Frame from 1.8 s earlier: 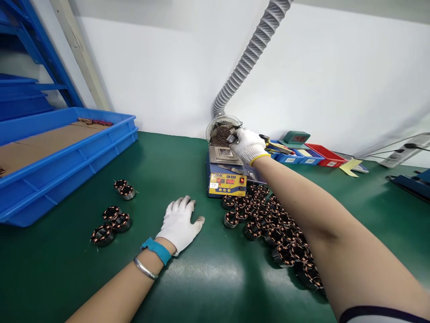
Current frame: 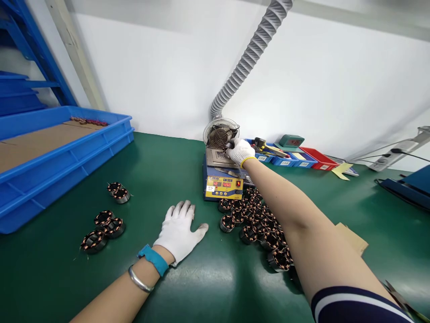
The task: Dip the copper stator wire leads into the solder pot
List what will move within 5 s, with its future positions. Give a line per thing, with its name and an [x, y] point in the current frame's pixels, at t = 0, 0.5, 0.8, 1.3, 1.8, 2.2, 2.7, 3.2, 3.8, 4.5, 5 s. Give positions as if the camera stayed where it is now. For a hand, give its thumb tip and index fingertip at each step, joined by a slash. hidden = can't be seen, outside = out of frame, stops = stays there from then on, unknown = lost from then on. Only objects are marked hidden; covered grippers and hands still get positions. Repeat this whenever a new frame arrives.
copper-wound black stator: [231, 144] [231, 144] [235, 142] [249, 243] hidden hidden hidden hidden hidden hidden hidden
copper-wound black stator: [122, 195] [122, 195] [122, 195] [122, 195] [122, 195] [122, 195] [120, 191] [138, 221] [196, 214] [201, 230] [206, 231]
copper-wound black stator: [114, 228] [114, 228] [114, 228] [114, 228] [114, 228] [114, 228] [114, 228] [125, 235] [148, 227] [174, 219] [174, 219]
bunch of copper-wound stators: [261, 224] [261, 224] [261, 224] [261, 224] [323, 255] [324, 255] [299, 247] stops
left hand: [203, 223]/[194, 206] [203, 221]/[194, 206] [204, 221]/[194, 206] [220, 254]/[207, 207] [249, 256]/[248, 204] [272, 253]/[258, 210] [138, 189]/[122, 178] [142, 243]/[133, 208] [191, 216]/[192, 213] [220, 243]/[204, 231] [211, 235]/[209, 228]
right hand: [227, 148]/[228, 145] [227, 148]/[228, 144] [232, 145]/[234, 141] [256, 247]/[249, 243] outside/[201, 298] [214, 314]/[204, 291] [220, 257]/[213, 240] [214, 257]/[207, 240] [220, 231]/[217, 215] [231, 222]/[223, 212] [219, 229]/[214, 215]

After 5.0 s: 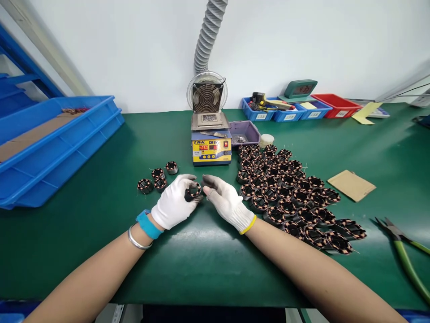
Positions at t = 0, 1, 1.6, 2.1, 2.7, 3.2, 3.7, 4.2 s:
copper-wound black stator: [193, 191] [197, 190] [205, 183] [204, 184] [206, 182] [212, 174] [217, 95] [212, 94]
left hand: [197, 194]/[195, 187] [200, 194]/[199, 172] [191, 195]/[189, 201] [191, 185]/[186, 197] [191, 189]/[183, 188] [183, 186]/[179, 185] [214, 209]/[213, 193] [218, 209]/[215, 192]
right hand: [203, 188]/[201, 177] [199, 194]/[199, 179] [205, 186]/[209, 172] [204, 188]/[209, 174] [205, 187]/[212, 172] [211, 178]/[218, 165] [217, 103]/[220, 90] [215, 114]/[211, 103]

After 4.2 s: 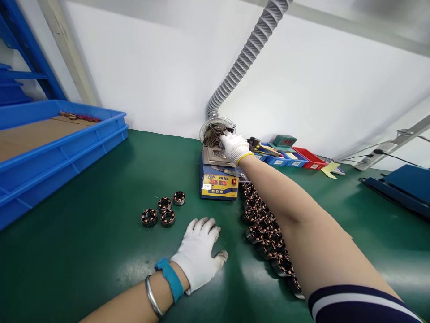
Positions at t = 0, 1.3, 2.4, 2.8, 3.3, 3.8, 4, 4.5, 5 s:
copper-wound black stator: [225, 135] [203, 208] [229, 142] [229, 146] [230, 147] [232, 191] [238, 216] stops
copper-wound black stator: [179, 197] [179, 197] [208, 217] [207, 218] [206, 222] [207, 222] [206, 223] [205, 230] [214, 229]
left hand: [225, 251]/[221, 230] [206, 217]/[196, 197] [214, 225]/[211, 204] [204, 226]/[208, 221] [206, 228]/[206, 208] [214, 241]/[207, 207] [204, 233]/[207, 209] [205, 239]/[209, 221] [213, 236]/[213, 213]
right hand: [224, 151]/[222, 141] [202, 203]/[201, 204] [225, 145]/[227, 140] [226, 147]/[227, 142] [226, 150]/[228, 144] [231, 192]/[222, 191] [242, 213]/[237, 208] [207, 255]/[211, 227] [215, 236]/[215, 215]

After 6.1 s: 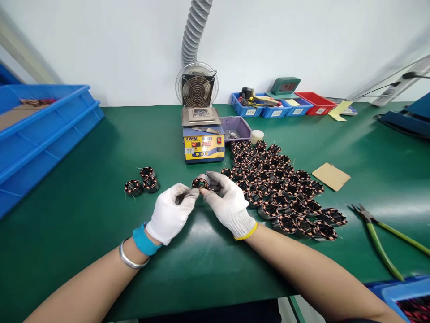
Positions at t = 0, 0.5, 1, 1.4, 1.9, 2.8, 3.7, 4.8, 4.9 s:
copper-wound black stator: [200, 185] [201, 184] [204, 182] [208, 99] [201, 95] [180, 173] [206, 100] [205, 102] [203, 106]
left hand: [198, 191]/[193, 198] [198, 186]/[194, 195] [172, 176]/[177, 181] [199, 191]/[198, 185] [204, 193]/[201, 185] [185, 179]/[174, 163] [202, 189]/[194, 170] stops
right hand: [202, 189]/[205, 173] [202, 188]/[205, 174] [205, 188]/[208, 173] [208, 111]/[209, 96] [205, 109]/[201, 100] [175, 172]/[180, 173] [201, 107]/[207, 103] [202, 102]/[207, 106] [203, 105]/[206, 110]

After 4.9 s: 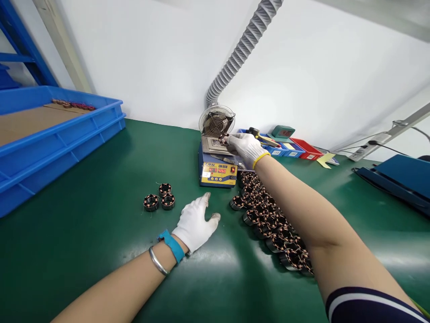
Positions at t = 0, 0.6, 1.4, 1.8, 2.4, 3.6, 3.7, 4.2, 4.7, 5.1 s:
copper-wound black stator: [224, 139] [227, 190] [233, 190] stops
copper-wound black stator: [168, 201] [166, 188] [200, 208] [198, 210] [201, 212] [211, 203] [212, 205] [214, 201] [230, 131] [222, 130]
left hand: [215, 213]/[208, 193] [180, 199]/[171, 196] [197, 213]/[195, 200] [203, 214]/[192, 193] [204, 214]/[202, 200] [190, 191]/[189, 203] [207, 205]/[199, 211] [179, 185]/[189, 199] [210, 210]/[207, 204] [211, 209]/[209, 204]
right hand: [225, 139]/[225, 141] [229, 189]/[227, 185] [197, 219]/[201, 198] [208, 214]/[206, 207] [202, 212]/[200, 198] [209, 207]/[210, 191] [210, 206]/[211, 191] [212, 203]/[214, 188] [227, 140]/[230, 129] [220, 141]/[220, 131]

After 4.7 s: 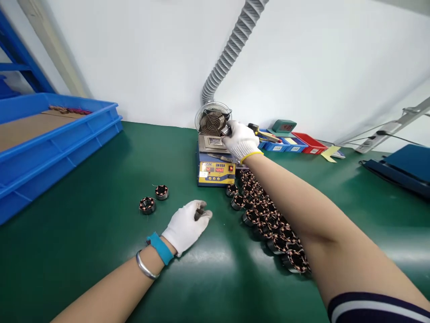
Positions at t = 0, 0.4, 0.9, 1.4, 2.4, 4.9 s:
copper-wound black stator: [226, 129] [219, 129] [221, 125] [190, 190] [218, 130] hidden
left hand: [208, 211]/[206, 205] [210, 211]/[208, 206] [209, 208]/[207, 201] [194, 198]/[183, 181] [204, 207]/[198, 187] unknown
right hand: [224, 139]/[227, 127] [217, 139]/[217, 129] [218, 134]/[220, 124] [186, 189]/[191, 181] [213, 135]/[217, 131] unknown

